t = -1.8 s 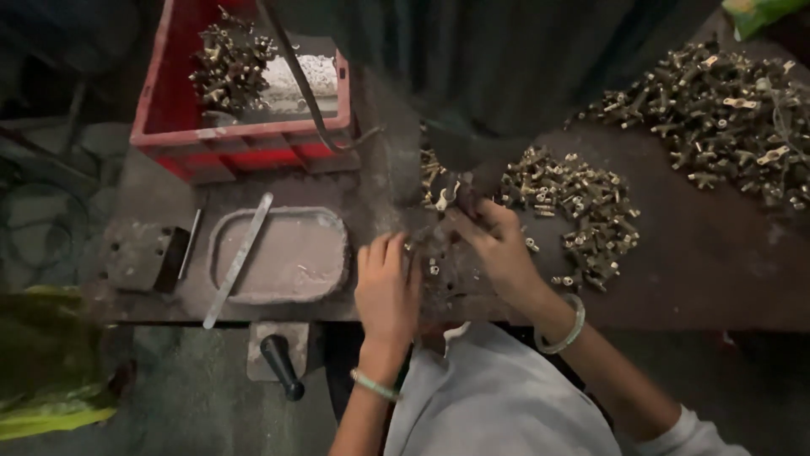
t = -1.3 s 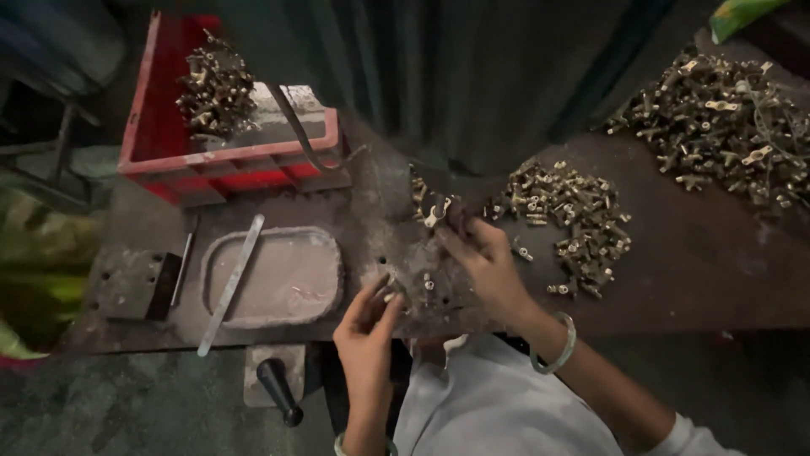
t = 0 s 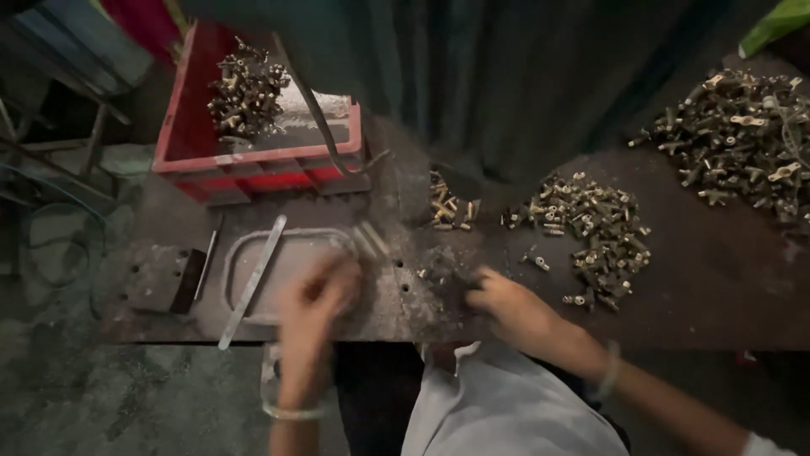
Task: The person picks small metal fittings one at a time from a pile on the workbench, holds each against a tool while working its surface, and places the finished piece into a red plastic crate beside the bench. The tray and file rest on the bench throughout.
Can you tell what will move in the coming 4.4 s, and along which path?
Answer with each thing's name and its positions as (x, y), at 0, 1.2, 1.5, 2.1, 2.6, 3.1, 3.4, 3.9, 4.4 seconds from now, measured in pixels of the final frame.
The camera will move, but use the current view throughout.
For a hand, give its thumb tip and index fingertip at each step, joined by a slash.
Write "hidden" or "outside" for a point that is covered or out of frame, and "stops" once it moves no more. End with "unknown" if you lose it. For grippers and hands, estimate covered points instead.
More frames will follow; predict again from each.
dark holding tool: (461, 281) (472, 226) (476, 212) (479, 211) (471, 216) stops
flanged brass fitting: hidden hidden (495, 331) (437, 278) (440, 284) stops
small brass pin: hidden hidden hidden hidden hidden hidden hidden (361, 292) (431, 299)
left hand: (348, 280)/(354, 265) (521, 309)/(523, 290) (490, 336)/(486, 308) (435, 313)/(424, 270) (573, 248)/(579, 245) (440, 337)/(436, 313) (328, 306)/(331, 289) (352, 308)/(352, 296) (431, 319)/(425, 303)
right hand: (491, 322)/(473, 303) (458, 247)/(455, 242) (468, 235)/(462, 237) (470, 233)/(462, 230) (456, 234)/(448, 227) (466, 240)/(462, 245) (466, 241)/(456, 242) (461, 243)/(454, 244) (463, 236)/(454, 232)

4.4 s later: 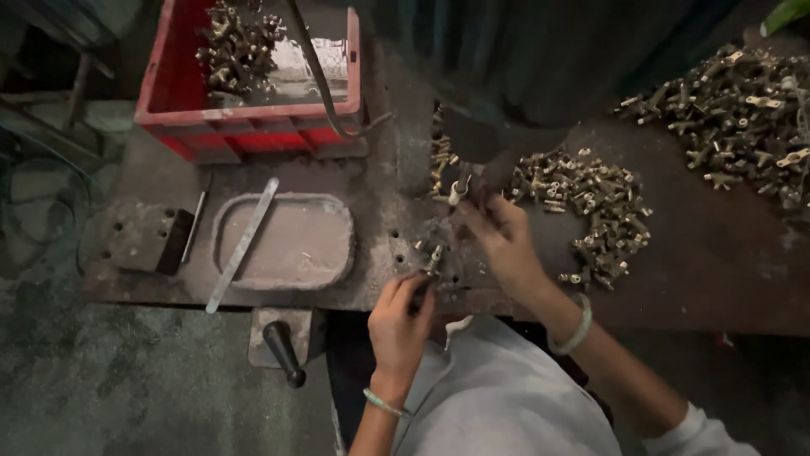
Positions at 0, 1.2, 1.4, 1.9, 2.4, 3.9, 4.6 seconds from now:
dark holding tool: (477, 189) (477, 194) (478, 193) (472, 201) (478, 231) (480, 196) (474, 196)
flanged brass fitting: (457, 190) (457, 193) (457, 193) (451, 199) (457, 229) hidden hidden
flanged brass fitting: (435, 257) (435, 257) (435, 257) (435, 257) (435, 257) (462, 188) (451, 189)
left hand: (429, 291)/(423, 275) (432, 283)/(420, 256) (428, 284)/(416, 261) (416, 274)/(403, 254) (413, 258)/(419, 232) (472, 203)/(459, 180) (584, 210)/(600, 189)
right hand: (466, 208)/(457, 204) (466, 211)/(458, 211) (466, 208)/(455, 211) (462, 211)/(453, 209) (468, 242)/(463, 245) (469, 209)/(461, 196) (466, 209)/(463, 208)

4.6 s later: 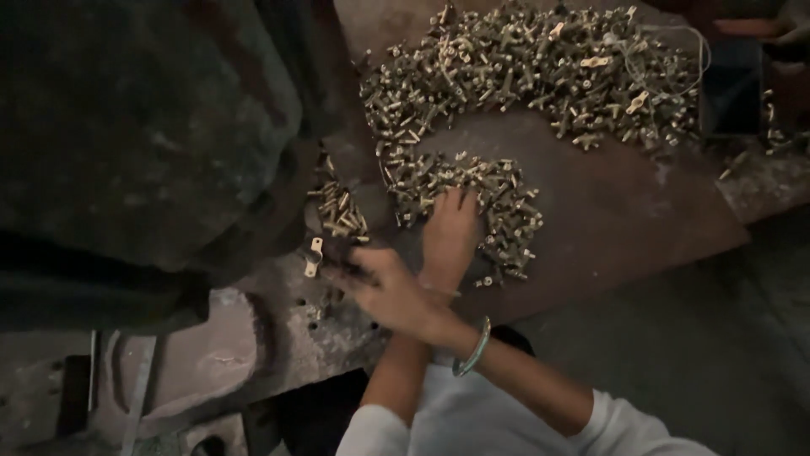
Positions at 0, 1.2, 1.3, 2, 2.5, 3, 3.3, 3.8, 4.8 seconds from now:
dark holding tool: (338, 257) (329, 240) (327, 239) (332, 244) (330, 250) (329, 251) (331, 248) (332, 238) (330, 247)
flanged brass fitting: hidden (322, 311) (324, 311) (344, 307) stops
small brass pin: hidden hidden hidden hidden (235, 360) (332, 344) (348, 335) (330, 338) hidden
left hand: (466, 220)/(472, 196) (350, 341)/(352, 314) (341, 326)/(329, 300) (230, 378)/(226, 355) (220, 361)/(217, 356) (328, 364)/(323, 354) (347, 355)/(340, 345) (327, 356)/(319, 350) (315, 319)/(304, 300)
right hand: (331, 275)/(332, 272) (329, 268)/(324, 264) (324, 266)/(315, 259) (322, 265)/(317, 256) (319, 270)/(312, 264) (319, 273)/(311, 267) (321, 270)/(313, 261) (327, 263)/(318, 257) (318, 267)/(311, 257)

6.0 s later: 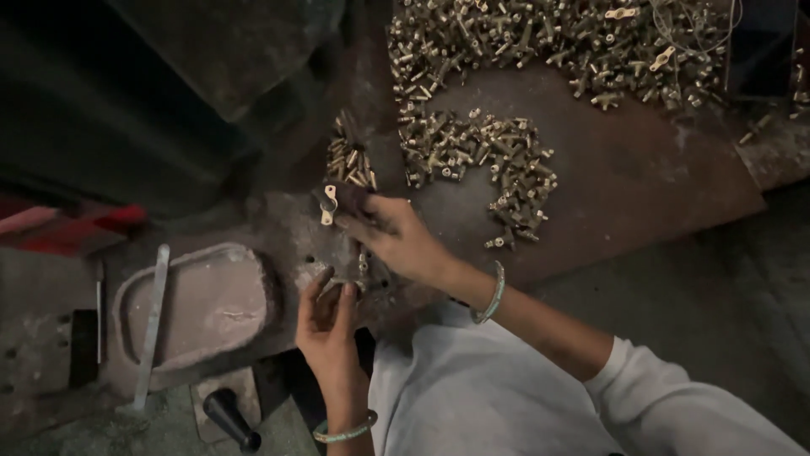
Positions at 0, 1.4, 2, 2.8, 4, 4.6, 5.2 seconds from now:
dark holding tool: (353, 201) (387, 258) (368, 207) (362, 209) (358, 204) (355, 196) (346, 201)
flanged brass fitting: (363, 263) (364, 260) (342, 209) (337, 207) (335, 205) (333, 206) (327, 211)
flanged brass fitting: hidden hidden hidden hidden hidden (440, 311) (344, 279)
left hand: (347, 291)/(331, 271) (256, 294)/(250, 269) (351, 240)/(330, 219) (340, 271)/(326, 254) (455, 226)/(440, 198) (434, 306)/(433, 295) (352, 299)/(345, 277)
right hand: (343, 224)/(334, 215) (407, 293)/(399, 286) (363, 227)/(355, 223) (354, 230)/(342, 215) (349, 224)/(353, 221) (349, 220)/(342, 219) (344, 226)/(337, 223)

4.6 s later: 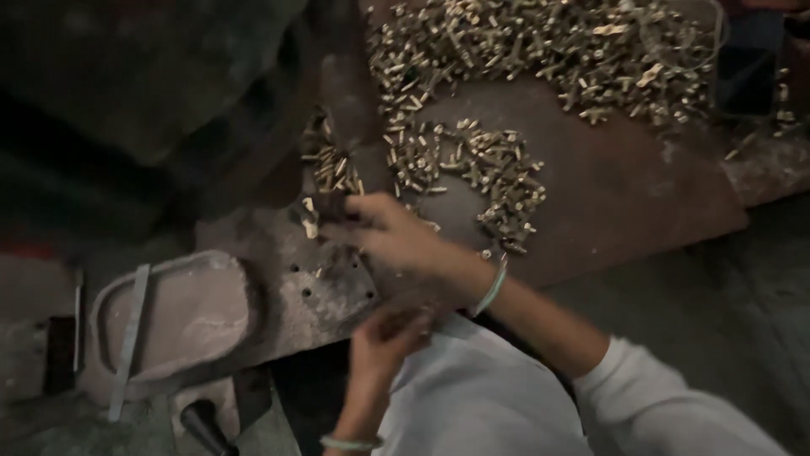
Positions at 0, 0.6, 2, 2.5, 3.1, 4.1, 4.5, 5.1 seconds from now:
dark holding tool: (333, 208) (324, 213) (332, 216) (329, 216) (332, 217) (336, 216) (334, 214) (359, 234)
flanged brass fitting: (310, 218) (303, 223) (308, 222) (306, 223) (307, 219) (312, 220) (310, 218) (337, 239)
flanged brass fitting: (424, 323) (324, 293) (345, 277) stops
small brass pin: hidden hidden (228, 333) (336, 315) hidden hidden hidden hidden
left hand: (418, 318)/(417, 305) (332, 313)/(326, 290) (216, 334)/(214, 322) (335, 331)/(326, 327) (325, 305)/(309, 292) (335, 318)/(315, 295) (323, 311)/(303, 289) (307, 284)/(300, 265)
right hand: (326, 233)/(320, 232) (322, 239)/(314, 236) (323, 240)/(314, 236) (320, 239)/(312, 237) (319, 238)/(310, 221) (325, 238)/(318, 235) (321, 238)/(312, 233) (353, 253)/(361, 252)

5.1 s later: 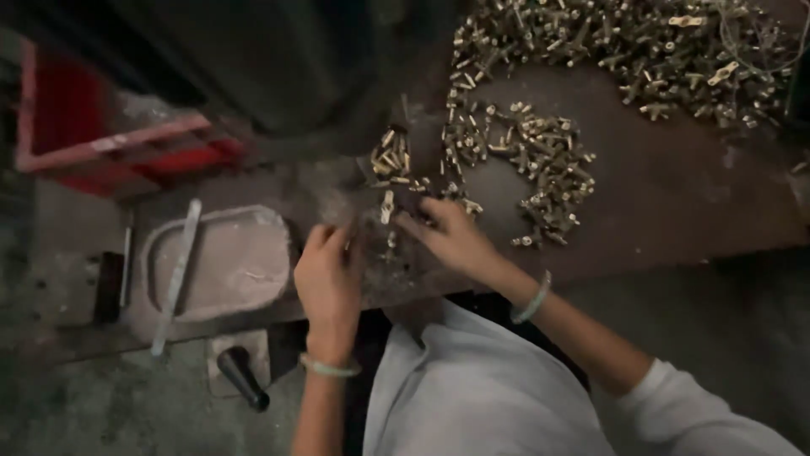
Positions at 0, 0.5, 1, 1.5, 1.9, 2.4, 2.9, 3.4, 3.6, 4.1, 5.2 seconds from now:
dark holding tool: (409, 204) (404, 199) (398, 194) (408, 196) (403, 181) (397, 182) (398, 164) (399, 167) (396, 172) (403, 182) (401, 184)
flanged brass fitting: (387, 206) (173, 134) hidden hidden hidden hidden hidden hidden hidden hidden hidden
flanged brass fitting: (391, 243) (383, 221) (375, 196) (385, 186) (379, 177) (373, 180) (379, 178) (378, 181) stops
flanged brass fitting: hidden hidden hidden hidden hidden hidden (450, 269) (386, 259) (384, 260) stops
left hand: (356, 244)/(352, 225) (228, 195)/(214, 172) (382, 217)/(363, 190) (381, 206)/(367, 176) (423, 269)/(412, 231) (468, 220)/(465, 209) (432, 270)/(441, 256) (386, 278)/(382, 254) (404, 238)/(402, 221) (317, 282)/(315, 259) (371, 305)/(360, 297)
right hand: (401, 221)/(408, 223) (424, 263)/(410, 257) (396, 214)/(389, 206) (394, 211)/(388, 208) (387, 202)/(379, 190) (385, 204)/(403, 187) (396, 191)/(383, 187) (395, 194)/(385, 194) (393, 198)/(379, 191) (391, 204)/(382, 202) (388, 206)/(380, 204)

